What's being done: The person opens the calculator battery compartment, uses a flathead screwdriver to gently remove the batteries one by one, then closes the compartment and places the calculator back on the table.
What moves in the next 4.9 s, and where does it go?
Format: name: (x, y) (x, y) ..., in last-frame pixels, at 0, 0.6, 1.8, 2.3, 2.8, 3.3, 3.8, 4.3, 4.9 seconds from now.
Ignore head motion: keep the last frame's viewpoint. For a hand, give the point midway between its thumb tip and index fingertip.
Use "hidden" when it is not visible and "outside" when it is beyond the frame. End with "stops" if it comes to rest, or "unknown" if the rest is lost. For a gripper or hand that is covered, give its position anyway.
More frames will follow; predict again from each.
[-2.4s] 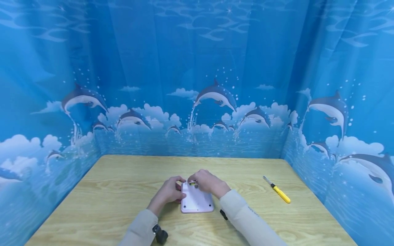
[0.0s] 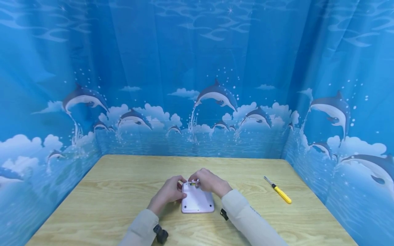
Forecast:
small white battery cover: (195, 181) (196, 180) (200, 180) (204, 179) (205, 179) (207, 179) (209, 179) (211, 179) (213, 179)
right hand: (192, 185) (193, 184) (200, 183) (202, 182) (203, 182) (205, 183) (209, 181) stops

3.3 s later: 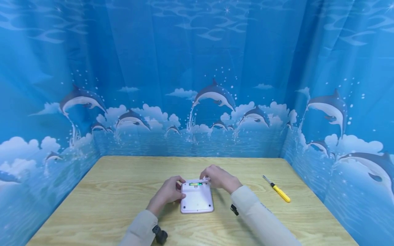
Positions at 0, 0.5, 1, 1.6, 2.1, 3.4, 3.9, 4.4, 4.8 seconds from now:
small white battery cover: (206, 179) (208, 179) (210, 179) (212, 179) (214, 178) (220, 179) (222, 180) (224, 181) (225, 181)
right hand: (204, 183) (207, 181) (209, 181) (210, 182) (212, 181) (219, 181) (221, 182) (223, 183) (225, 183)

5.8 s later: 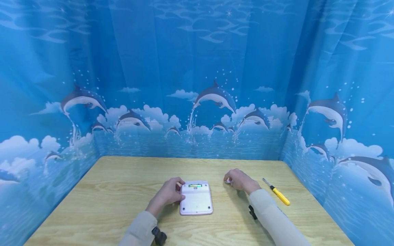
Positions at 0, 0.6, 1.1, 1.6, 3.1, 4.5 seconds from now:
right hand: (227, 184) (227, 183) (228, 183) (228, 182) (229, 181) (236, 180)

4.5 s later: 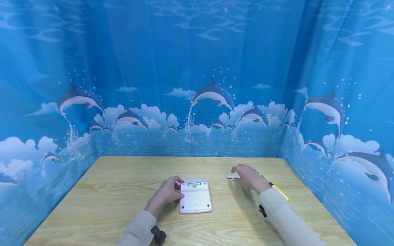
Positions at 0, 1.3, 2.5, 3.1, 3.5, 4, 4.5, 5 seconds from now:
yellow-handled screwdriver: (277, 189) (277, 189) (277, 189) (276, 190) (276, 190) (275, 189) (269, 186) (260, 179)

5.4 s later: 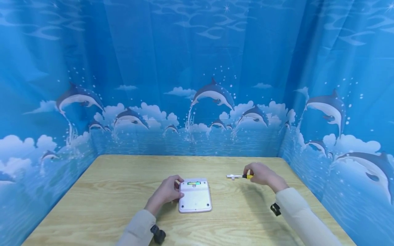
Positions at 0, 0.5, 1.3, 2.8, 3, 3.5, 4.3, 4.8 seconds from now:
yellow-handled screwdriver: (251, 177) (240, 175) (225, 173) (215, 173) (214, 173) (212, 174) (203, 179) (202, 180)
right hand: (248, 179) (237, 178) (222, 177) (214, 176) (213, 176) (211, 176) (208, 175) (205, 174)

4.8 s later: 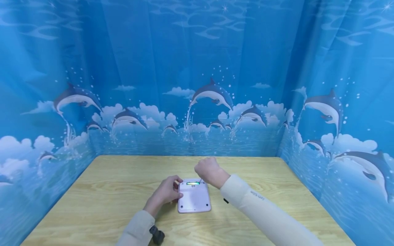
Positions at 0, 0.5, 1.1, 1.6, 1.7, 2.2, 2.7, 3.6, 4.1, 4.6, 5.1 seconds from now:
yellow-handled screwdriver: (201, 180) (203, 178) (213, 175) (217, 177) stops
right hand: (204, 174) (206, 174) (211, 177) stops

